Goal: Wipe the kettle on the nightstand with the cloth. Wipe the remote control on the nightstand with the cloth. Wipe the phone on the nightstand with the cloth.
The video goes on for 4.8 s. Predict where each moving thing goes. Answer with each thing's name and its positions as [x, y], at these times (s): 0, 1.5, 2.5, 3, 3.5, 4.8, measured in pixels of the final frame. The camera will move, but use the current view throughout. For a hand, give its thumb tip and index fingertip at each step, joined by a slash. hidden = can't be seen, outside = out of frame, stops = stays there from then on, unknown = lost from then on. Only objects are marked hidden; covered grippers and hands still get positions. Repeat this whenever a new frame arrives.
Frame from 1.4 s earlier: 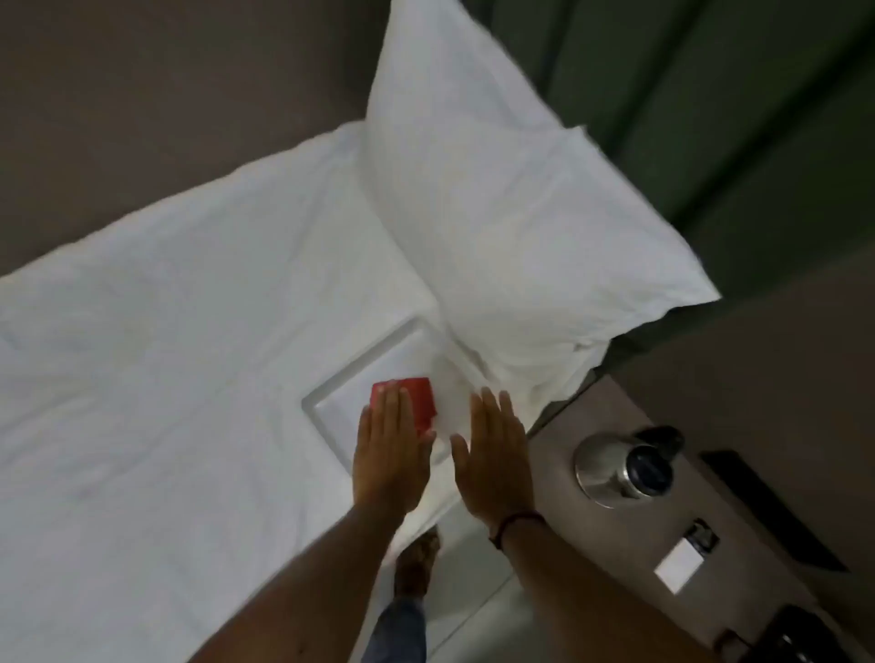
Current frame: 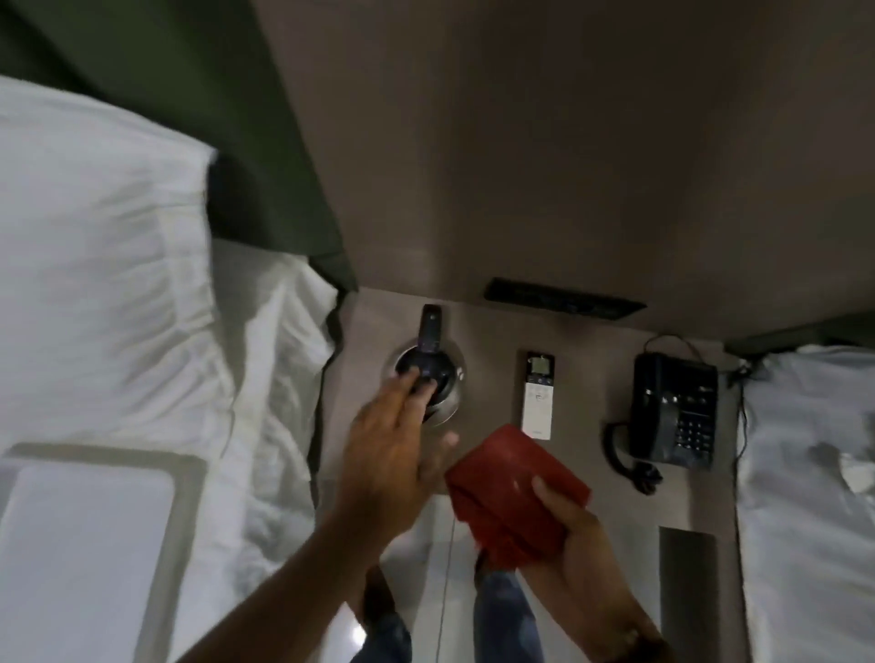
red cloth: [514, 495] [476, 393] [547, 357] [548, 394] [550, 367] [684, 388]
left hand: [451, 431]/[429, 385] [440, 409]/[428, 350] [550, 434]/[511, 399] [539, 439]/[512, 398] [547, 435]/[510, 398] [670, 461]/[629, 409]
right hand: [522, 485]/[514, 470] [474, 387]/[462, 380] [542, 367]/[540, 334] [537, 417]/[528, 386] [534, 384]/[534, 348] [649, 409]/[662, 371]

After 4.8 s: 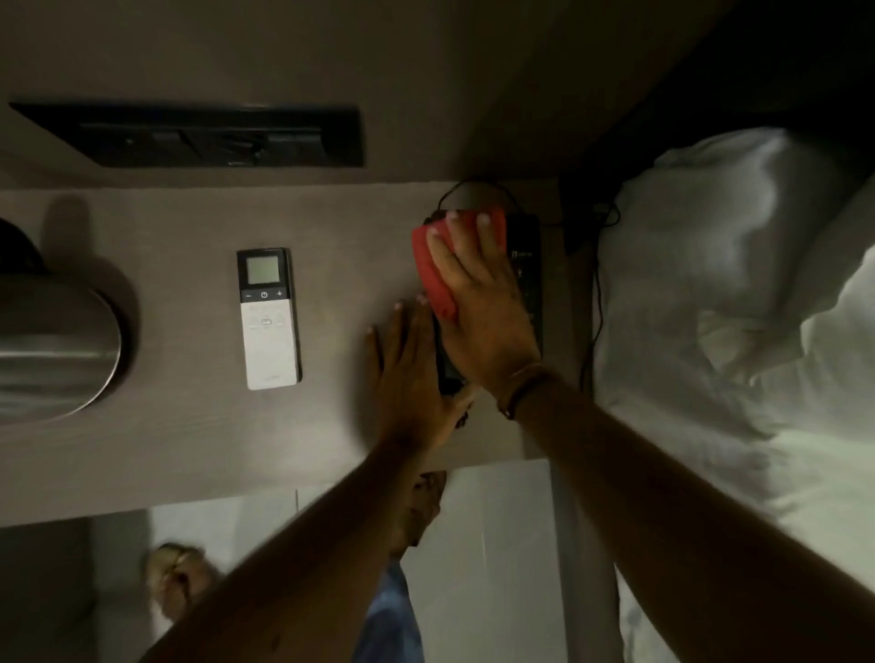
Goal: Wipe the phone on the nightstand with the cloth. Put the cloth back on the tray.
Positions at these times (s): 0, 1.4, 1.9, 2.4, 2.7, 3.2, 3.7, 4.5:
red cloth: [454, 257] [532, 336] [518, 342] [563, 404] [484, 235] [464, 371] [504, 476] outside
left hand: [481, 374]/[425, 309] [486, 367]/[415, 302] [485, 370]/[414, 303] [485, 368]/[415, 301] [487, 370]/[416, 305] [466, 361]/[414, 304] [435, 396]/[394, 336] outside
right hand: [429, 303]/[442, 237] [526, 344]/[519, 323] [479, 372]/[505, 315] [564, 402]/[551, 387] [475, 260]/[485, 200] [450, 416]/[446, 360] [534, 443]/[523, 415] outside

